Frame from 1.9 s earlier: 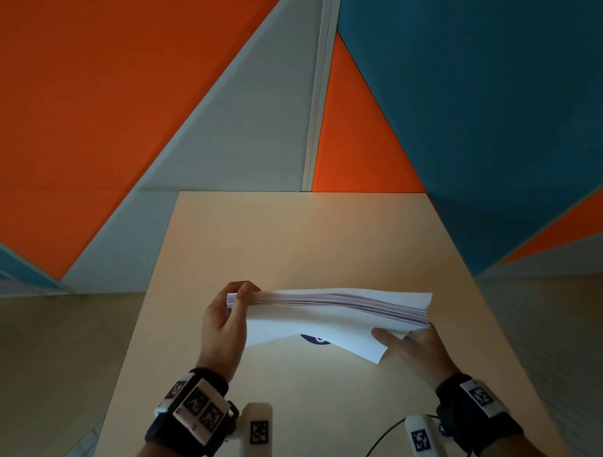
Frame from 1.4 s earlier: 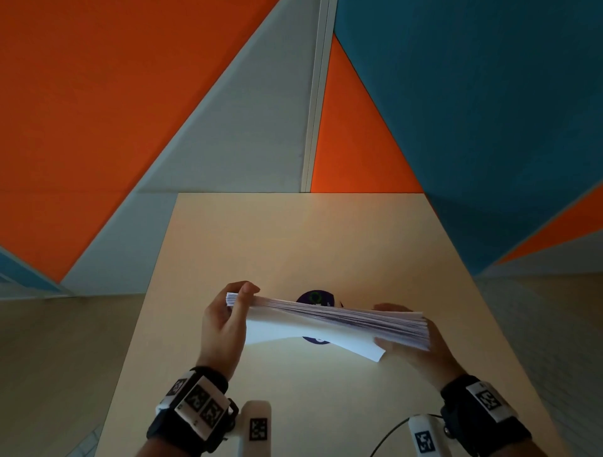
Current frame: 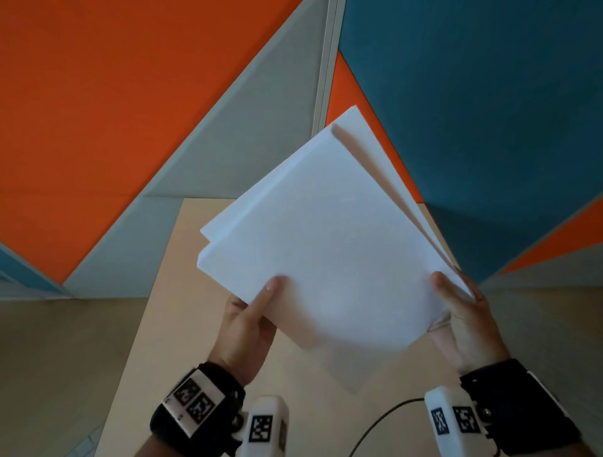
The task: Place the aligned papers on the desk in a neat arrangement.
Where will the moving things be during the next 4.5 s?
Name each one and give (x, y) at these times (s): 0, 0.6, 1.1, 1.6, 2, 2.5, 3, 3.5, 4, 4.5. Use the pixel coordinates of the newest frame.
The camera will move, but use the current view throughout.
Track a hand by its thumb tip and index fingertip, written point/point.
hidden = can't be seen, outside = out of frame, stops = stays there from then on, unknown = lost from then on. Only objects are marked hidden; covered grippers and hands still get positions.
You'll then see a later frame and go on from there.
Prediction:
stack of white paper: (332, 247) (329, 301) (323, 308) (320, 311) (323, 316) (322, 314) (323, 311) (323, 309) (325, 307) (321, 320)
left hand: (281, 284)/(285, 265) (287, 299)/(288, 299) (291, 302)/(280, 282) (268, 268)/(275, 283) (260, 264)/(275, 273) (262, 257)/(279, 286) (263, 250)/(284, 280) (288, 315)/(287, 297) (286, 320)/(282, 312) (265, 348)/(266, 351)
right hand: (432, 279)/(421, 258) (367, 305)/(371, 292) (353, 317)/(358, 300) (364, 303)/(368, 288) (394, 286)/(373, 293) (395, 279)/(377, 293) (363, 304)/(368, 288) (356, 311)/(359, 295) (354, 326)/(353, 309) (356, 347)/(370, 358)

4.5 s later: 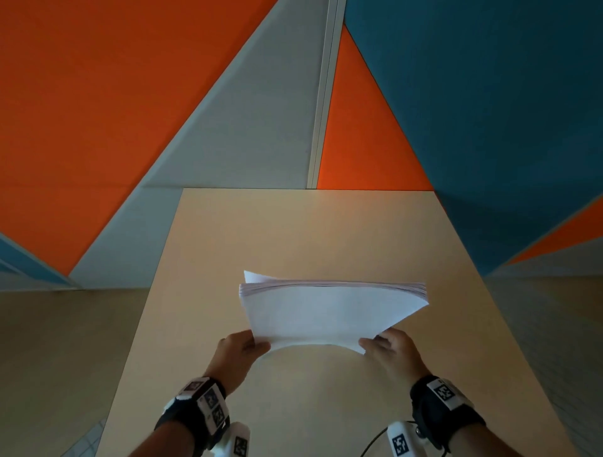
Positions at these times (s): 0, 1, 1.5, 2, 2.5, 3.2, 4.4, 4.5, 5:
left hand: (268, 344)/(269, 346) (288, 366)/(280, 367) (284, 366)/(276, 363) (278, 366)/(279, 380) (268, 356)/(269, 365) (277, 294)/(283, 291) (271, 371)/(281, 377) (274, 372)/(285, 378) (287, 401)/(290, 337)
right hand: (362, 342)/(377, 355) (376, 352)/(387, 353) (378, 351)/(384, 344) (401, 365)/(396, 375) (401, 354)/(396, 361) (387, 280)/(378, 285) (396, 359)/(389, 365) (394, 363)/(388, 367) (402, 393)/(384, 363)

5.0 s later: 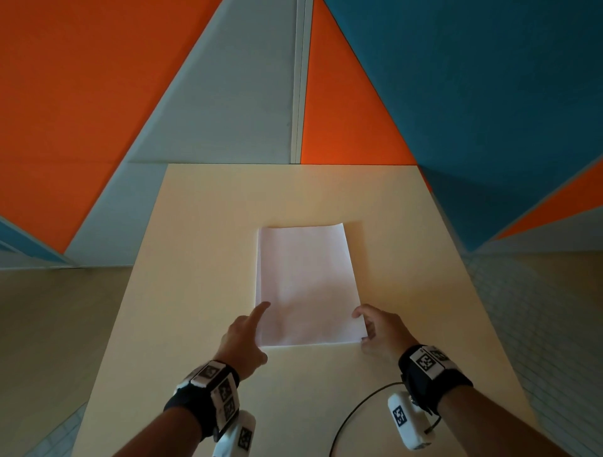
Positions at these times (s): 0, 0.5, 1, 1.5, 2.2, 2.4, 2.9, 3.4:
left hand: (262, 356)/(266, 301) (261, 334)/(255, 315) (257, 328)/(253, 311) (263, 334)/(262, 301) (264, 336)/(260, 305) (263, 338)/(259, 307) (261, 341)/(261, 323) (260, 342)/(256, 316)
right hand: (369, 348)/(354, 323) (369, 331)/(370, 333) (366, 312)/(368, 316) (355, 296)/(357, 295) (356, 304)/(354, 299) (356, 304)/(357, 298) (360, 314)/(356, 311) (361, 315)/(356, 314)

